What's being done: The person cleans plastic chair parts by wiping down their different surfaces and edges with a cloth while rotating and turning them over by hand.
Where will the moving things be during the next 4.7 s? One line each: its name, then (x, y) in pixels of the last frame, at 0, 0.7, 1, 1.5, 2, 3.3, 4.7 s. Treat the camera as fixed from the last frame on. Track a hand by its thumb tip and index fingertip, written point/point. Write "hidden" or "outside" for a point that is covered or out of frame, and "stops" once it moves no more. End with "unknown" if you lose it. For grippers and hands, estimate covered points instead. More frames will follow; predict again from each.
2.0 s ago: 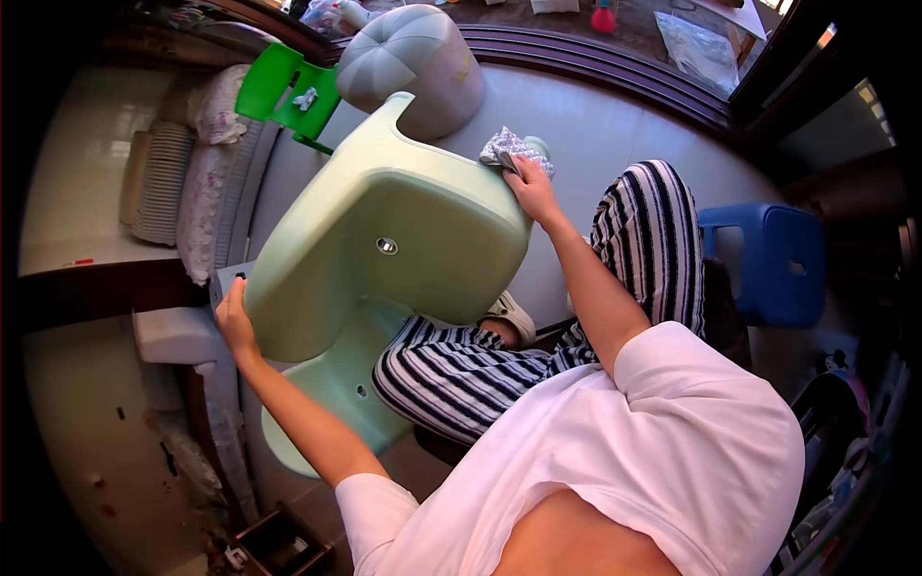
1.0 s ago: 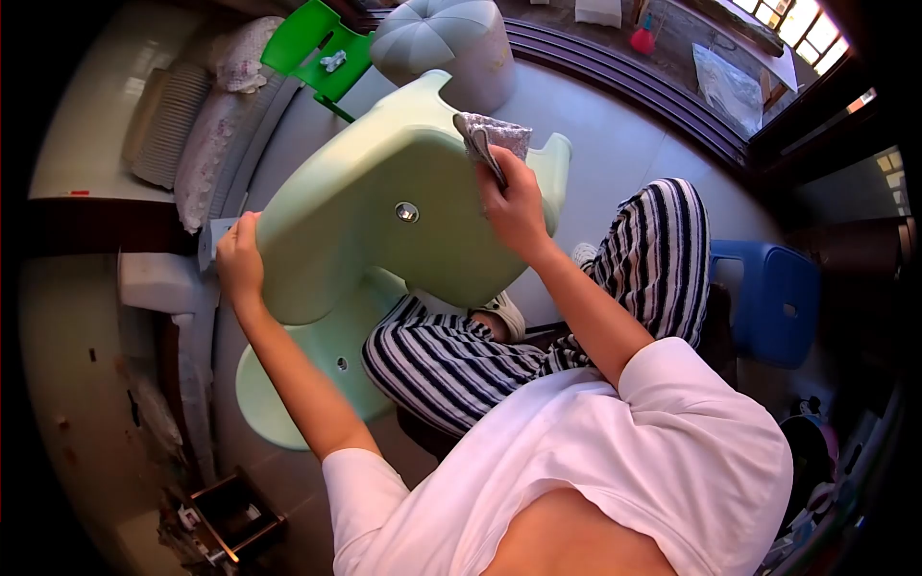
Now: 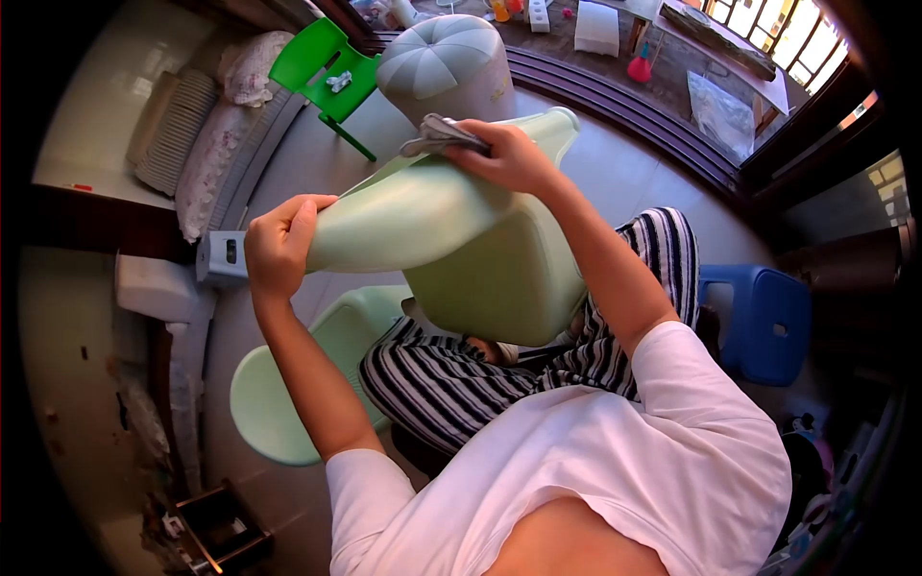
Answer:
pale green plastic chair: (454, 228) (459, 252) (460, 245) (449, 245) (455, 203) (433, 248) (457, 197)
grey patterned cleaning cloth: (441, 137) (471, 138) (524, 118) (495, 128) (336, 239) (356, 215) (540, 135)
left hand: (307, 201)/(328, 199) (308, 268)/(321, 252) (308, 275)/(323, 259) (302, 251)/(321, 237) (246, 190)/(271, 155) (268, 163)/(309, 136) (389, 111)/(352, 145)
right hand: (455, 157)/(450, 139) (484, 149)/(480, 138) (530, 120)/(530, 114) (507, 133)/(511, 127) (376, 298)/(339, 287) (368, 279)/(311, 259) (529, 115)/(525, 106)

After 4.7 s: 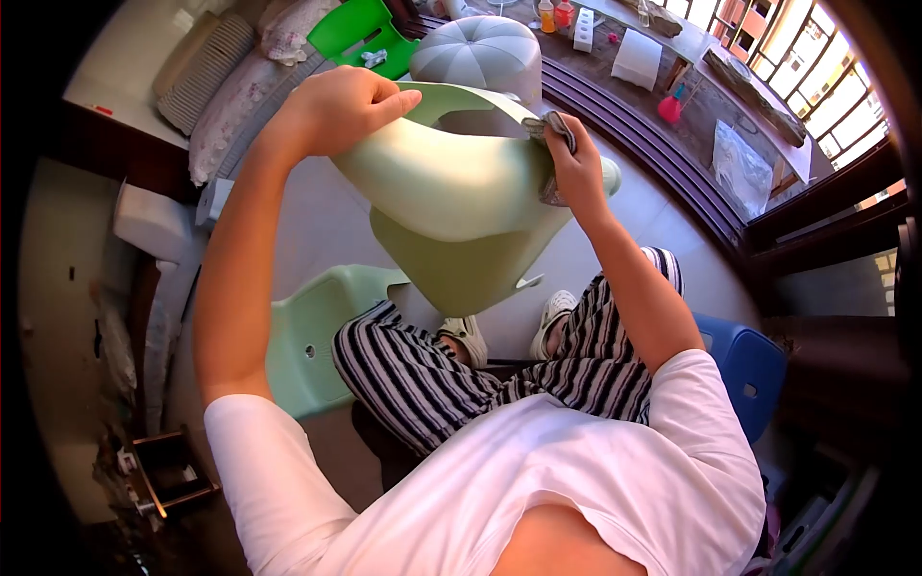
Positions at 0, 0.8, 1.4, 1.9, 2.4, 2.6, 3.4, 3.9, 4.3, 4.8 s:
pale green plastic chair: (461, 194) (458, 172) (457, 196) (423, 232) (428, 234) (420, 241) (393, 237) (401, 231) (390, 230) (380, 236)
grey patterned cleaning cloth: (555, 151) (555, 145) (372, 102) (577, 142) (493, 128) (558, 149) (497, 250) (529, 264) (514, 265) (482, 223)
left hand: (414, 100)/(372, 125) (391, 124)/(366, 74) (375, 216)/(326, 154) (333, 292)/(282, 253) (332, 280)/(293, 240) (323, 288)/(287, 255) (301, 261)/(273, 230) (303, 264)/(275, 234) (299, 263)/(268, 236) (304, 269)/(273, 242)
right hand: (548, 131)/(546, 120) (567, 119)/(561, 114) (327, 144)/(313, 105) (535, 124)/(540, 125) (456, 134)/(452, 119) (550, 149)/(545, 134) (480, 296)/(476, 259) (506, 288)/(524, 255) (492, 293)/(511, 264) (463, 247)/(465, 217)

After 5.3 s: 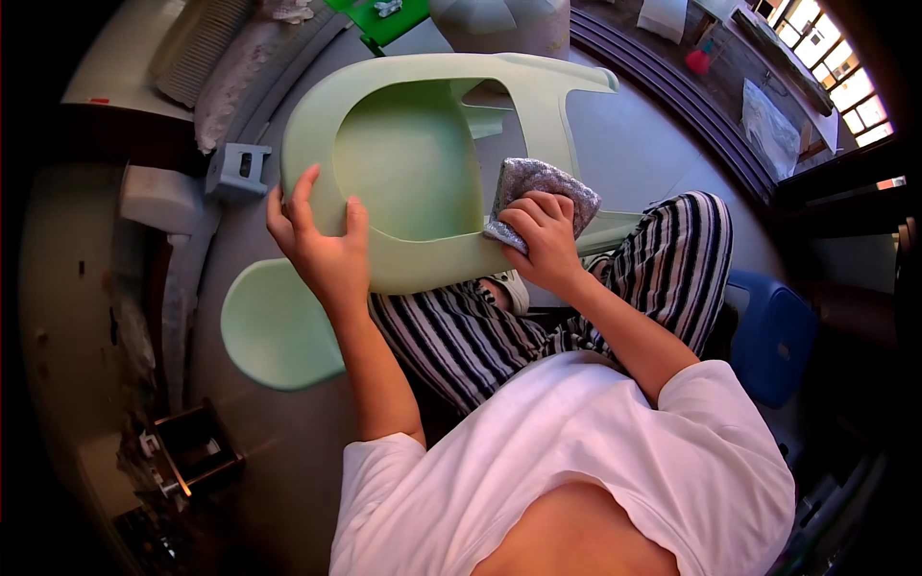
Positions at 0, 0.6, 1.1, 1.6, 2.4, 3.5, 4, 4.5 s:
pale green plastic chair: (432, 170) (431, 169) (432, 166) (434, 167) (433, 163) (437, 184) (466, 173) (461, 177)
grey patterned cleaning cloth: (542, 199) (536, 197) (537, 198) (539, 198) (537, 196) (453, 59) (480, 55) (595, 80)
left hand: (347, 200)/(315, 170) (440, 514)/(595, 546) (547, 494)/(738, 481) (454, 480)/(708, 455) (276, 194)/(293, 141) (363, 210)/(299, 179) (371, 205)/(308, 169) (362, 217)/(304, 183)
right hand: (508, 243)/(504, 219) (511, 239)/(507, 221) (512, 238)/(508, 219) (512, 238)/(508, 219) (513, 240)/(509, 218) (420, 60)/(433, 59) (452, 69)/(447, 50) (564, 63)/(565, 63)

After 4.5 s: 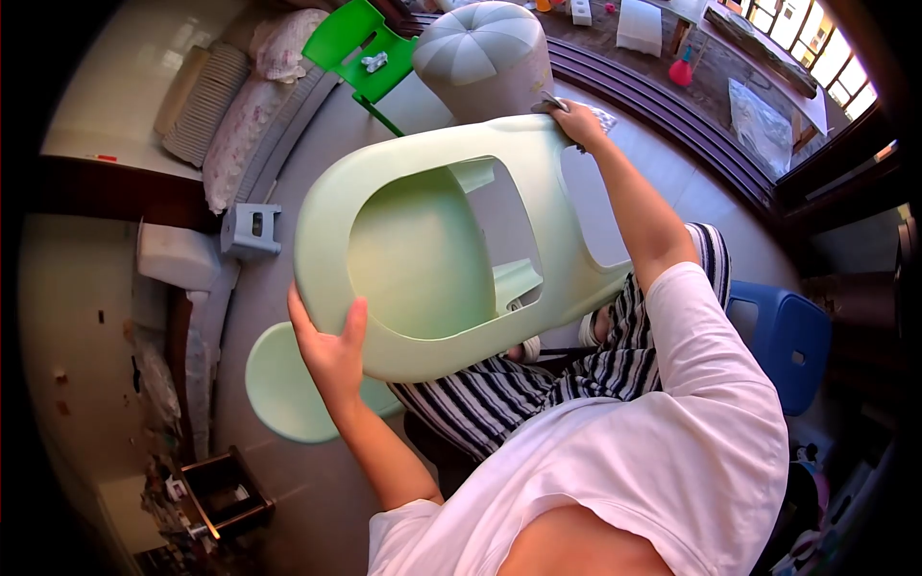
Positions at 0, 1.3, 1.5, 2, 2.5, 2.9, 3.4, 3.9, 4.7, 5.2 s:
pale green plastic chair: (447, 252) (444, 225) (439, 228) (424, 231) (438, 222) (449, 224) (453, 233) (469, 234) (464, 226) (447, 223)
grey patterned cleaning cloth: (576, 118) (463, 269) (559, 226) (397, 259) (365, 114) (508, 105) (517, 136) (490, 177) (524, 190) (587, 212)
left hand: (359, 300)/(304, 270) (320, 213)/(313, 182) (325, 217)/(312, 185) (294, 248)/(302, 205) (396, 242)/(362, 221) (392, 295)/(353, 262) (375, 326)/(322, 283) (314, 197)/(317, 216) (284, 203)/(292, 208) (275, 191)/(289, 193)
right hand: (544, 106)/(546, 105) (450, 323)/(433, 282) (544, 253)/(549, 216) (412, 326)/(363, 296) (355, 150)/(332, 116) (507, 128)/(472, 91) (511, 164)/(482, 123) (471, 228)/(449, 185) (482, 226)/(491, 178) (553, 226)/(567, 196)

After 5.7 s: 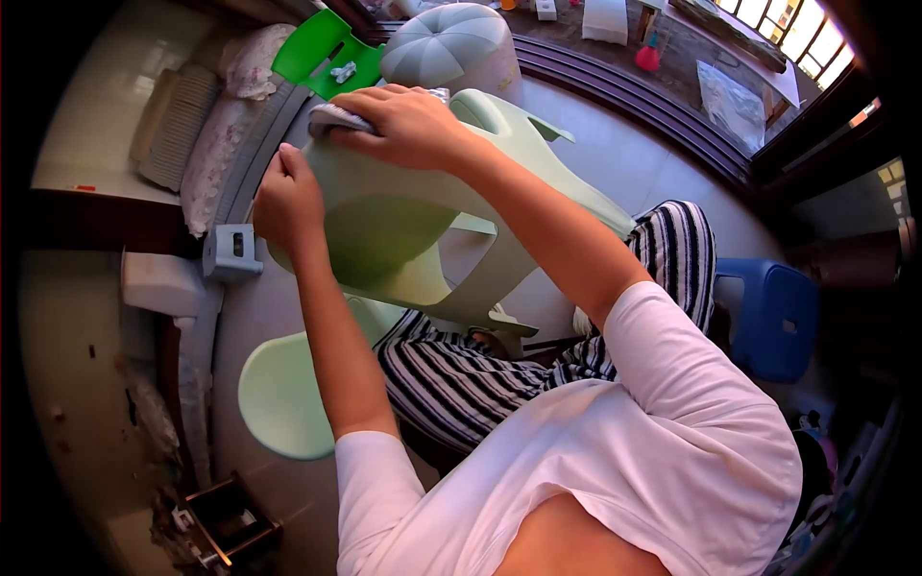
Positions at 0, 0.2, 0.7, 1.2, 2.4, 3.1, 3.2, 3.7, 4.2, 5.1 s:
pale green plastic chair: (425, 209) (422, 201) (441, 183) (448, 210) (435, 233) (441, 236) (443, 233) (434, 232) (418, 223) (479, 205)
grey patterned cleaning cloth: (353, 115) (479, 122) (558, 140) (532, 162) (498, 165) (584, 177) (578, 174) (574, 171) (465, 155) (582, 142)
left hand: (286, 148)/(290, 157) (277, 124)/(285, 137) (345, 26)/(341, 41) (299, 74)/(310, 89) (255, 152)/(269, 161) (240, 188)/(256, 193) (241, 187)/(257, 193) (236, 198)/(253, 203) (243, 183)/(255, 188) (339, 84)/(356, 105)
right hand: (341, 141)/(337, 105) (458, 143)/(457, 109) (535, 144)/(544, 120) (510, 180)/(519, 149) (461, 190)/(460, 178) (559, 152)/(564, 156) (550, 149)/(556, 153) (548, 154)/(557, 150) (456, 165)/(460, 161) (579, 141)/(579, 145)

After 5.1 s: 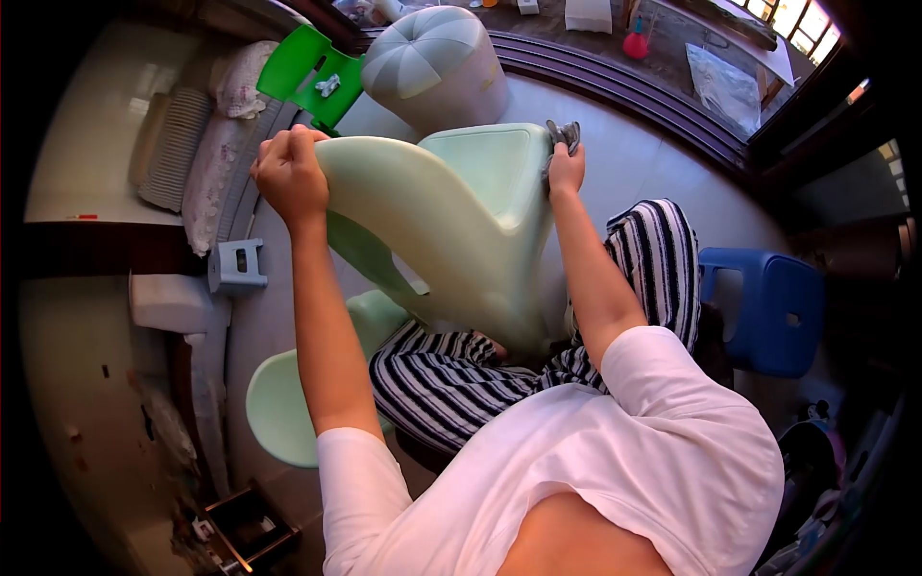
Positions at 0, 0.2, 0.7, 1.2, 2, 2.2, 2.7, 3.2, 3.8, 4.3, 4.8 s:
pale green plastic chair: (454, 223) (447, 194) (433, 190) (418, 198) (398, 199) (387, 188) (376, 191) (389, 200) (376, 197) (371, 201) (366, 198)
grey patterned cleaning cloth: (562, 144) (570, 145) (471, 208) (541, 157) (476, 191) (433, 183) (468, 108) (533, 170) (414, 158) (471, 213) (426, 190)
left hand: (296, 129)/(318, 143) (323, 149)/(350, 164) (361, 223)/(378, 239) (368, 215)/(373, 241) (364, 208)/(369, 234) (362, 210)/(367, 236) (363, 213)/(367, 242) (362, 205)/(366, 232) (364, 211)/(375, 236) (360, 207)/(366, 230) (359, 204)/(365, 231)
right hand: (558, 143)/(560, 147) (568, 144)/(570, 143) (466, 226)/(461, 212) (532, 180)/(546, 157) (475, 216)/(461, 195) (434, 214)/(413, 197) (458, 120)/(466, 98) (521, 198)/(526, 170) (415, 190)/(397, 168) (506, 239)/(473, 234) (446, 221)/(420, 211)

